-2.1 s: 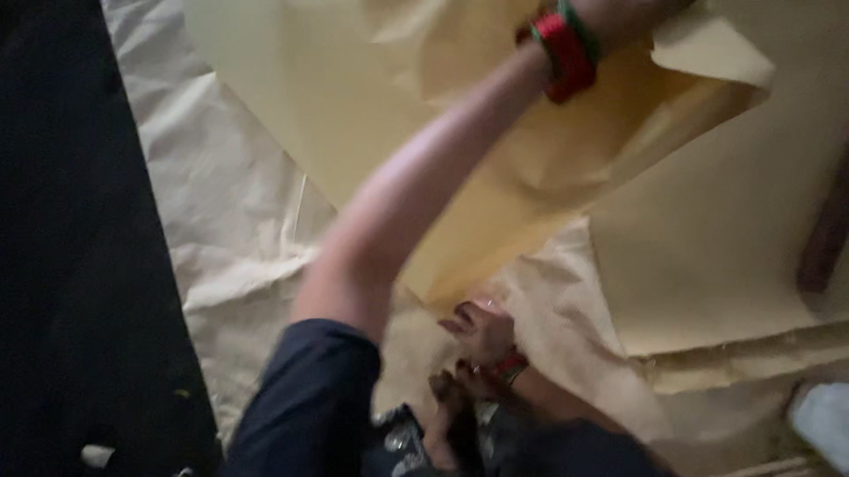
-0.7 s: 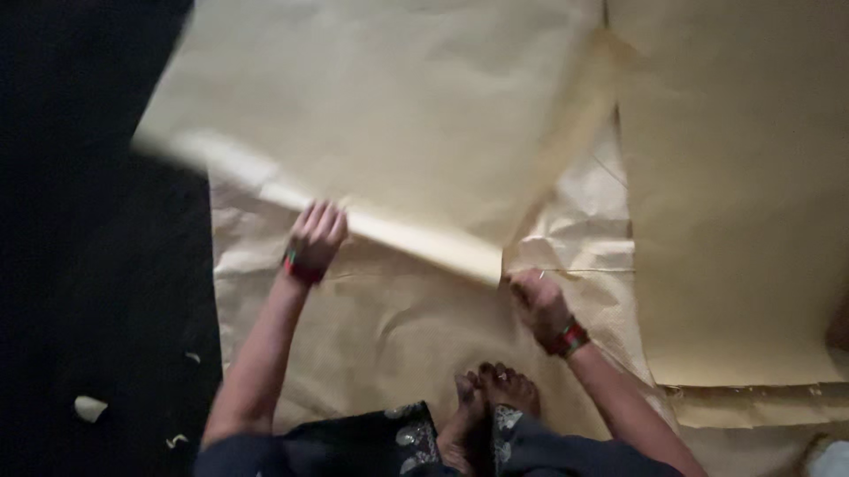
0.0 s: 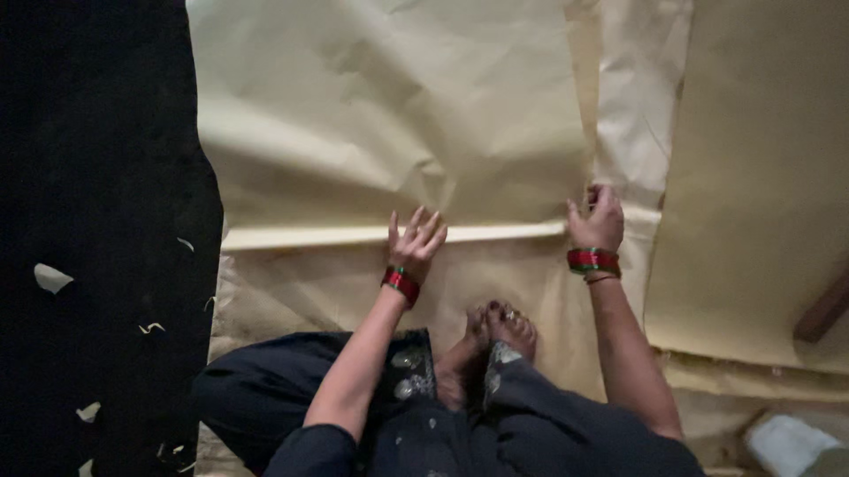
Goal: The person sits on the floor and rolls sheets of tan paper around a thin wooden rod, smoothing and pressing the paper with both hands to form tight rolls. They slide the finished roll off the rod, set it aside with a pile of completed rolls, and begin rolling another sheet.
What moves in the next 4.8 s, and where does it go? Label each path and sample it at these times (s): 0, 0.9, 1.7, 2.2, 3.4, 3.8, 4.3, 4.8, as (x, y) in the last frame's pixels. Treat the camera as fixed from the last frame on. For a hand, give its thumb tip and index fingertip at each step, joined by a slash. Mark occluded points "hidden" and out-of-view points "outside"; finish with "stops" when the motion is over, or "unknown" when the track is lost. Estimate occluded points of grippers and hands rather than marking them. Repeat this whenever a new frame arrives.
large tan paper sheet: (398, 106) (422, 136) (416, 169) (437, 172) (425, 194) (433, 197) (427, 192) (423, 206)
left hand: (436, 232)/(446, 223) (391, 242)/(383, 231) (314, 254)/(302, 246) (375, 232)/(366, 215) (311, 250)/(295, 246) (386, 253)/(375, 243) (366, 252)/(349, 244) (311, 259)/(294, 253)
right hand: (567, 197)/(591, 184) (561, 253)/(580, 233) (526, 275)/(548, 268) (492, 249)/(491, 233) (548, 262)/(569, 255) (433, 251)/(429, 248) (488, 259)/(485, 255) (562, 270)/(573, 262)

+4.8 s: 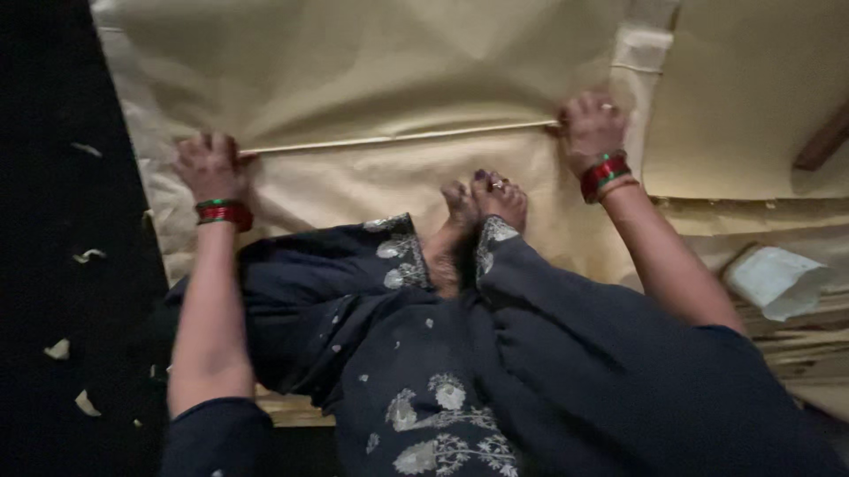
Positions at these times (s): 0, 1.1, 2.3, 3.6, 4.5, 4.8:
large tan paper sheet: (378, 64) (393, 55) (389, 62) (402, 74) (386, 71) (394, 76)
left hand: (257, 152)/(233, 146) (368, 125)/(364, 116) (264, 148)/(252, 144) (285, 153)/(266, 149) (265, 150)/(262, 154) (266, 148)/(261, 147)
right hand: (546, 125)/(559, 114) (413, 122)/(408, 110) (532, 122)/(549, 110) (479, 133)/(482, 125) (536, 123)/(549, 115) (541, 123)/(548, 114)

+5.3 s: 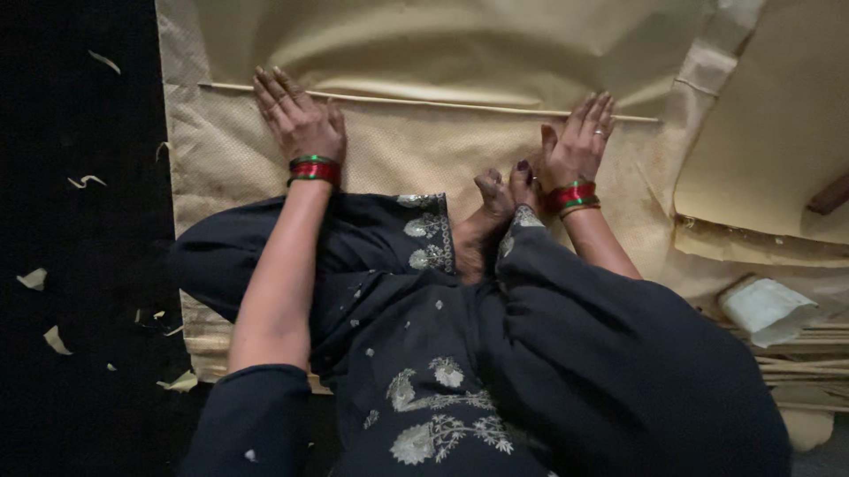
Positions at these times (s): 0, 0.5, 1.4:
left hand: (329, 100)/(273, 69) (329, 72)/(263, 43) (404, 121)/(406, 101)
right hand: (544, 123)/(593, 94) (534, 84)/(608, 66) (443, 115)/(445, 111)

